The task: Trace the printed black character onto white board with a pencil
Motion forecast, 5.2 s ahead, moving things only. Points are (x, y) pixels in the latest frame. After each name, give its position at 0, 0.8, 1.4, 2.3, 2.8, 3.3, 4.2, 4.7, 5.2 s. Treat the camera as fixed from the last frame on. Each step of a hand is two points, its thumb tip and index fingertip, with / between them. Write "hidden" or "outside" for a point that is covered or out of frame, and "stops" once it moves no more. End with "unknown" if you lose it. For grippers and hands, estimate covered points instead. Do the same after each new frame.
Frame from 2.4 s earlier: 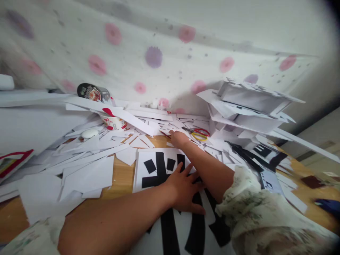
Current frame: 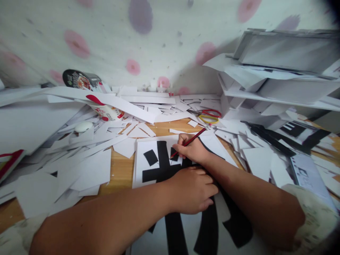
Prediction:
red pencil: (188, 142) (188, 142) (187, 142) (188, 139) (190, 137) stops
right hand: (172, 146)/(182, 148) (171, 147)/(182, 148) (171, 146)/(182, 147) (174, 142)/(182, 144) (175, 139)/(183, 142) (176, 137)/(184, 139) (176, 136)/(184, 139) (177, 134)/(185, 138) (178, 136)/(185, 139)

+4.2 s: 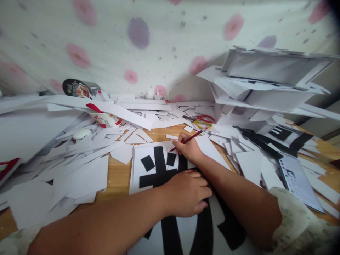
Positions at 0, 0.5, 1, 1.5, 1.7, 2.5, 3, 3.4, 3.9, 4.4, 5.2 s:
red pencil: (186, 141) (186, 140) (188, 140) (190, 141) (191, 140) (193, 139) (189, 145) (188, 145) (189, 142) (192, 138) (184, 146)
left hand: (208, 206)/(207, 198) (208, 207)/(207, 198) (207, 205)/(207, 198) (207, 207)/(211, 198) (208, 212)/(210, 200) (207, 215)/(213, 199) (208, 216)/(211, 199) (208, 216)/(212, 199) (207, 216)/(212, 199) (207, 217)/(215, 198) (207, 216)/(209, 199)
right hand: (172, 141)/(180, 145) (173, 140)/(181, 143) (174, 142)/(181, 145) (179, 143)/(184, 145) (181, 144)/(185, 144) (183, 141)/(188, 143) (176, 151)/(184, 151) (177, 151)/(183, 151) (180, 147)/(184, 148) (183, 143)/(187, 144) (171, 151)/(180, 152)

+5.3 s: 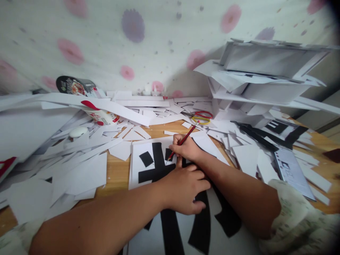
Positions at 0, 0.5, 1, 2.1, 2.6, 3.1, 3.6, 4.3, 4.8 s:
red pencil: (182, 142) (183, 142) (184, 141) (180, 145) (181, 143) (180, 145) (182, 146) (187, 143) (190, 136)
left hand: (205, 208)/(207, 191) (205, 208)/(207, 191) (205, 208)/(209, 190) (205, 208)/(207, 191) (205, 209)/(207, 191) (205, 208)/(207, 191) (204, 207)/(208, 191) (205, 206)/(211, 189) (206, 209)/(211, 186)
right hand: (170, 147)/(177, 147) (173, 148)/(178, 147) (174, 148)/(180, 146) (169, 150)/(176, 149) (168, 149)/(176, 148) (169, 152)/(176, 151) (173, 152)/(179, 151) (178, 151)/(184, 148) (175, 142)/(184, 143)

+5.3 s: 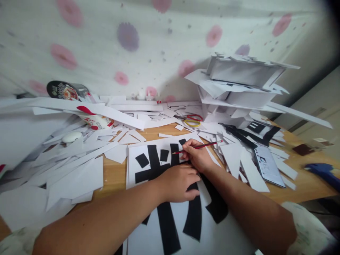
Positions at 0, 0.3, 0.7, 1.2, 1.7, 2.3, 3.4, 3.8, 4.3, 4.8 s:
red pencil: (197, 147) (197, 152) (195, 154) (196, 155) (196, 156) (194, 155) (195, 153) (191, 145) stops
left hand: (199, 193)/(200, 185) (179, 152)/(182, 157) (170, 153)/(176, 150) (171, 156)/(172, 146) (171, 156)/(171, 147) (170, 157)/(171, 147) (172, 164)/(170, 147) stops
right hand: (182, 145)/(187, 149) (178, 154)/(184, 157) (177, 157)/(184, 158) (177, 159)/(184, 161) (177, 160)/(184, 162) (178, 157)/(184, 160) (179, 153)/(184, 156) (177, 151)/(183, 152) (178, 149)/(185, 151) (178, 147)/(184, 149)

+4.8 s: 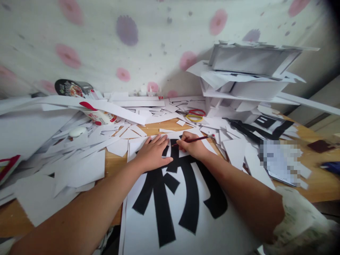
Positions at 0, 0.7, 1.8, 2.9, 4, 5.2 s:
red pencil: (193, 140) (193, 139) (189, 140) (190, 136) (195, 136) (198, 135)
right hand: (177, 142)/(183, 144) (175, 141)/(181, 142) (174, 139)/(179, 141) (174, 136)/(179, 139) (182, 136)/(186, 139) (185, 137)/(190, 138)

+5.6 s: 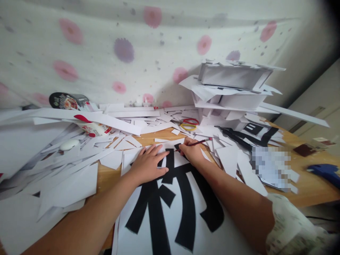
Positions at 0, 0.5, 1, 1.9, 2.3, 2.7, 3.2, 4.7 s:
red pencil: (192, 145) (193, 145) (193, 145) (192, 146) (193, 147) (192, 148) (191, 148) (195, 154)
right hand: (181, 147)/(185, 149) (181, 149)/(184, 151) (181, 150)/(185, 152) (180, 153)/(184, 154) (179, 154)/(185, 155) (179, 156)/(185, 157) (178, 154)/(185, 155) (182, 157)/(187, 160)

